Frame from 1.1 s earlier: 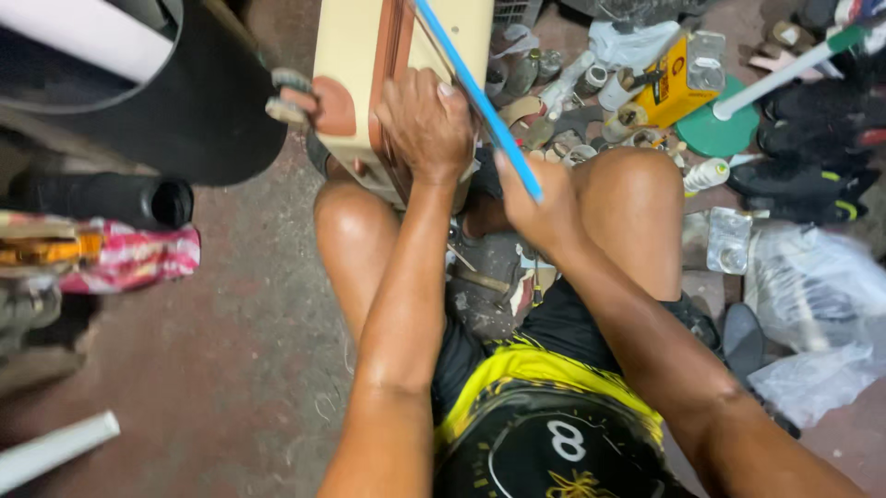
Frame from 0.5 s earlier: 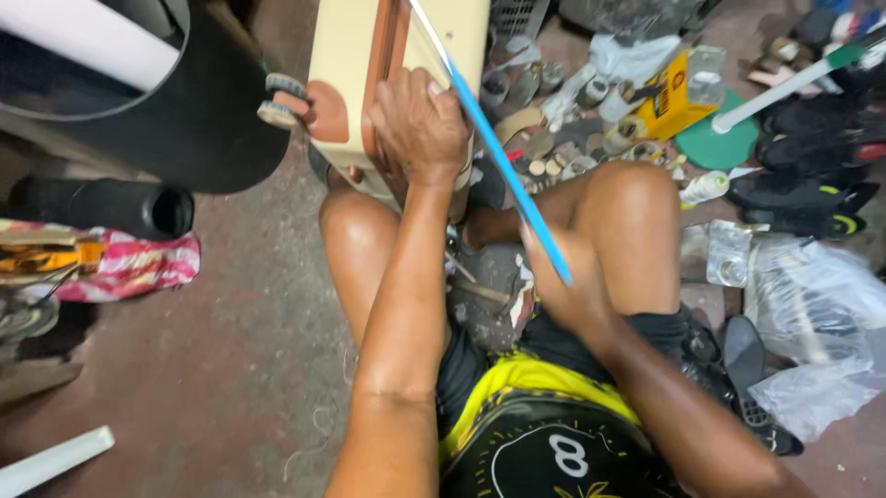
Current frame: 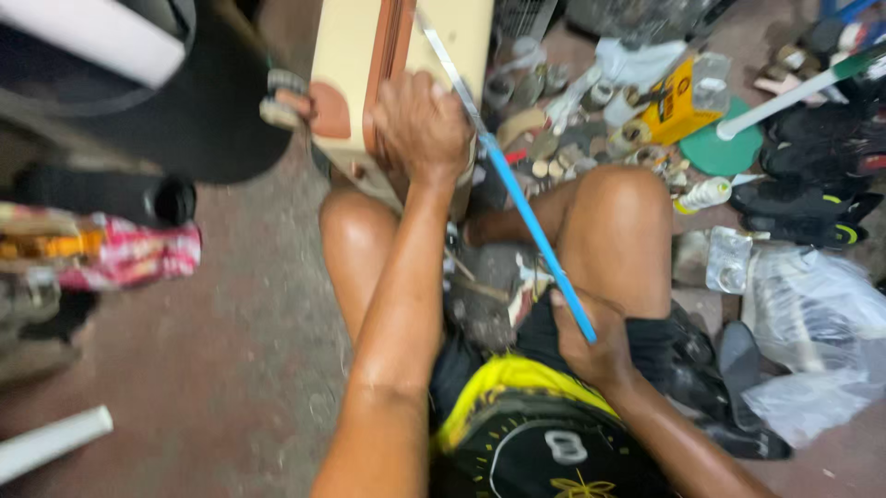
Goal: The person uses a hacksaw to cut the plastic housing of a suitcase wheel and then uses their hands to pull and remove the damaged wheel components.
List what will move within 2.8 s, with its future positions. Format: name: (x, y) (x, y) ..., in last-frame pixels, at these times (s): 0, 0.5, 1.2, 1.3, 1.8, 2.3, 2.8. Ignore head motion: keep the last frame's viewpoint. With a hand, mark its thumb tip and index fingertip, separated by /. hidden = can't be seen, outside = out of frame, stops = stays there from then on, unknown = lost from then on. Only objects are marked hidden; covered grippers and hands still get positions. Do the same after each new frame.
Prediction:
blue-handled hacksaw: (507, 172) (514, 166) (485, 92) (518, 170) (514, 170) (492, 135) (458, 92)
left hand: (446, 91)/(437, 98) (451, 91)/(440, 100) (455, 73)/(444, 83) (461, 83)/(444, 88) (458, 92)/(446, 98) (460, 91)/(448, 101) (446, 84)/(439, 94)
right hand: (545, 280)/(539, 285) (552, 264)/(548, 261) (529, 223)/(521, 242) (557, 293)/(545, 304) (543, 297)/(535, 310) (542, 262)/(531, 270) (513, 211)/(517, 224)

